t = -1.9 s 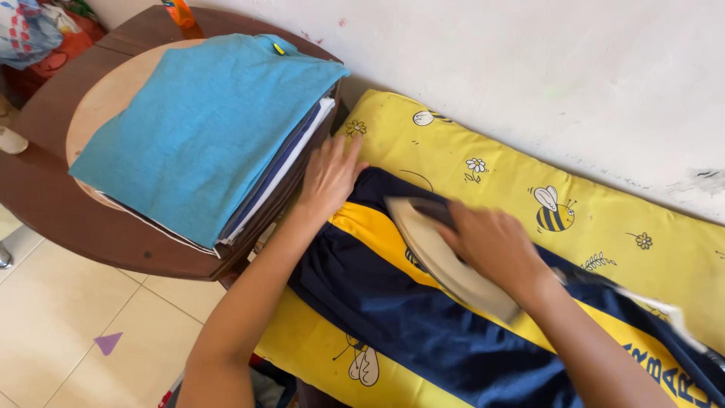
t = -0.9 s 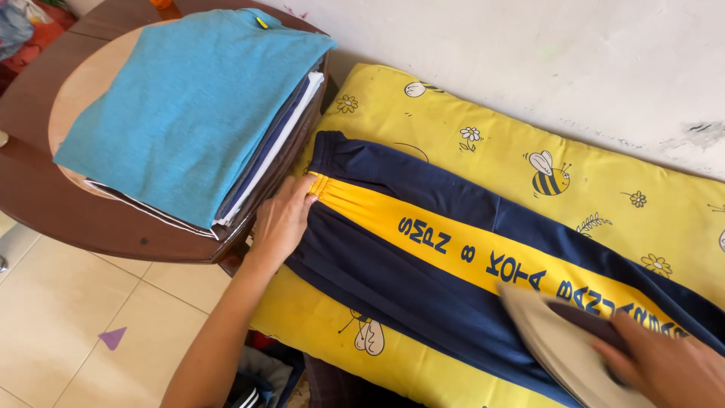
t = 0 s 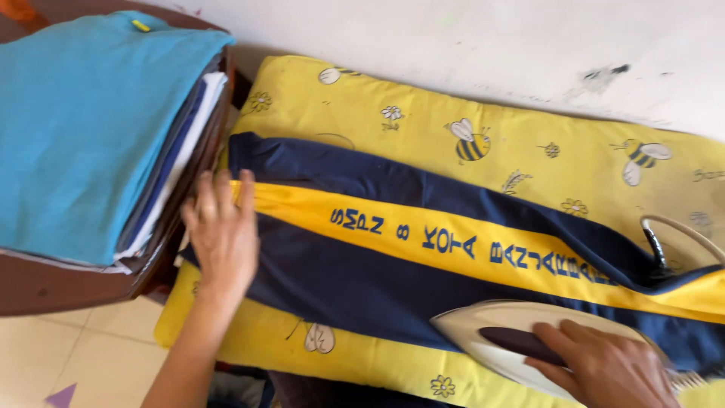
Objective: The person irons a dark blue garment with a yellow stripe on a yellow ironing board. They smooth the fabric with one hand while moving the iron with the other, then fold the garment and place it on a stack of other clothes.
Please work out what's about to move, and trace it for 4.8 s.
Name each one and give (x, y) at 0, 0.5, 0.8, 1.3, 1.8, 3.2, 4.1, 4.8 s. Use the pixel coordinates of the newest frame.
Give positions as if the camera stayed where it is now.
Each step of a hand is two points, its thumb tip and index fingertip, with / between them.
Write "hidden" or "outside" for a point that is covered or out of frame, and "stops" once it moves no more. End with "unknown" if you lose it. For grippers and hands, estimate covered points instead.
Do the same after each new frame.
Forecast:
cream and purple clothes iron: (535, 345) (537, 217) (609, 342) (614, 259) (627, 159) (627, 159) (627, 159) outside
navy track pants with yellow stripe: (459, 244) (460, 244) (460, 244) (460, 244) (460, 244) (451, 244) (453, 244) (434, 246)
left hand: (242, 204)/(244, 173) (415, 291)/(410, 235) (414, 292)/(413, 232) (413, 293)/(414, 233) (409, 295)/(413, 233) (405, 295)/(411, 235) (405, 295)/(411, 236) (601, 232)/(581, 220)
right hand: (529, 360)/(538, 332) (522, 199)/(552, 188) (613, 342)/(633, 339) (608, 244)/(637, 237) outside outside outside outside

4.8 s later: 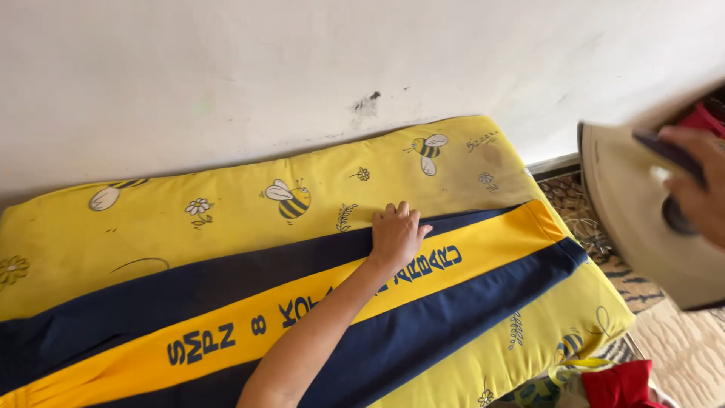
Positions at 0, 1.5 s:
cream and purple clothes iron: (655, 215) (519, 339)
right hand: (668, 182)/(664, 132) (511, 304)/(506, 268)

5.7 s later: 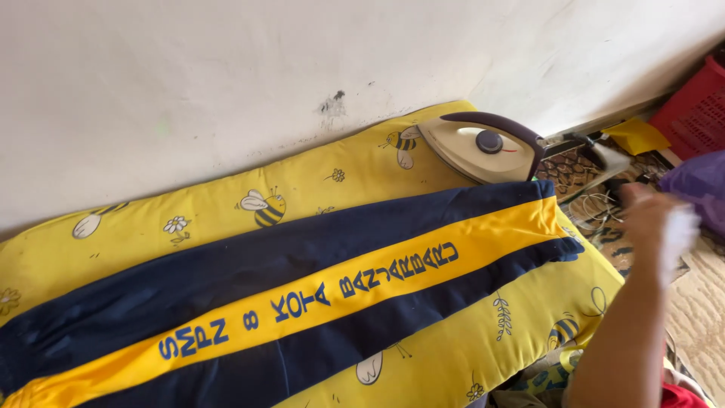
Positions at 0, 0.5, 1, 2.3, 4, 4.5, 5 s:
cream and purple clothes iron: (483, 147) (483, 147) (483, 147) (483, 147) (483, 147) (447, 155) (402, 166)
navy track pants with yellow stripe: hidden (318, 322) (318, 328) (318, 331) (327, 323) (331, 328) (331, 330)
right hand: (629, 182)/(652, 221) (547, 243)/(587, 232) (535, 223)/(551, 201) (596, 283)/(587, 272) (519, 225)/(535, 211) unknown

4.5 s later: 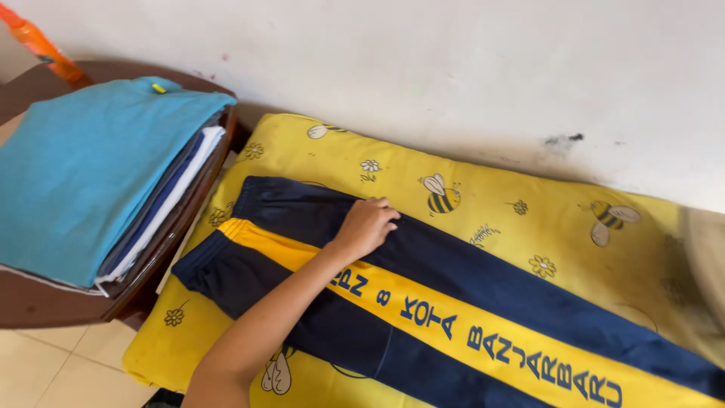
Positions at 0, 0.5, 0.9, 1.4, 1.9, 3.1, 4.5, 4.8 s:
cream and purple clothes iron: (674, 254) (623, 229) (476, 305) (476, 298) (478, 301) (381, 242) (318, 306) (491, 390)
navy track pants with yellow stripe: (436, 317) (434, 318) (433, 325) (430, 320) (429, 318) (429, 318) (418, 309) (431, 311)
left hand: (394, 226)/(397, 221) (396, 226)/(401, 226) (404, 212)/(400, 222) (399, 212)/(395, 223) (382, 172)/(391, 175) (291, 202)/(269, 166) (224, 231)/(216, 202) (390, 332)/(380, 268)

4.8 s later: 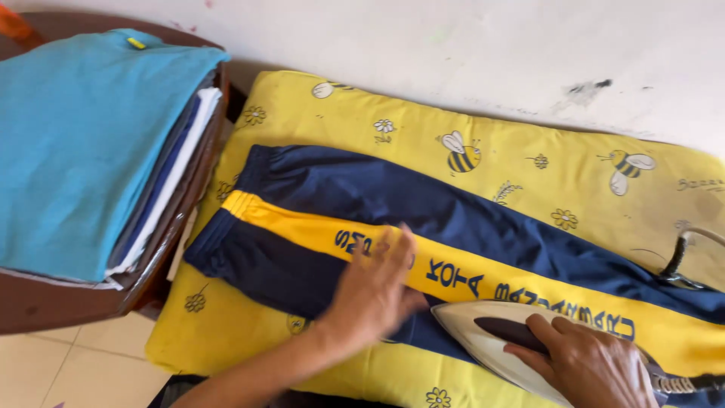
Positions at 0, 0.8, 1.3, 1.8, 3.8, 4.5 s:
cream and purple clothes iron: (535, 346) (657, 374) (590, 237) (661, 374) (690, 208) (690, 207)
navy track pants with yellow stripe: (464, 279) (464, 279) (464, 279) (464, 279) (464, 279) (444, 277)
left hand: (427, 300)/(413, 237) (433, 341)/(430, 271) (475, 396)/(507, 342) (478, 398)/(509, 337) (413, 298)/(438, 290) (474, 392)/(514, 344)
right hand: (512, 349)/(538, 333) (671, 334)/(698, 347) (587, 204)/(625, 206) (684, 362)/(681, 349) (697, 200)/outside outside

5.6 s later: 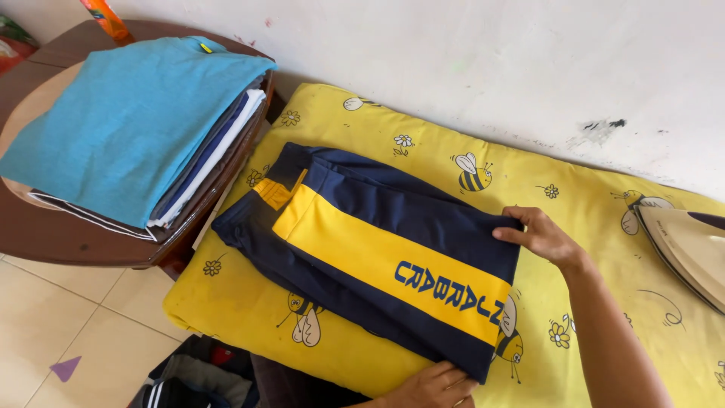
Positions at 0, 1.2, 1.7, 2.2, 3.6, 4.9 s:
cream and purple clothes iron: (693, 249) (693, 249) (693, 249) (693, 249) (693, 249) (598, 276)
navy track pants with yellow stripe: (379, 252) (348, 230) (343, 238) (339, 241) (440, 268) (439, 271)
left hand: (474, 392)/(466, 396) (344, 302)/(339, 288) (311, 305)/(322, 307) (291, 178)/(283, 158) (459, 224)/(447, 187) (406, 203)/(400, 190)
right hand: (493, 231)/(504, 239) (266, 180)/(267, 178) (398, 195)/(417, 199) (398, 200)/(417, 190) (593, 246)/(595, 216) (599, 256)/(636, 263)

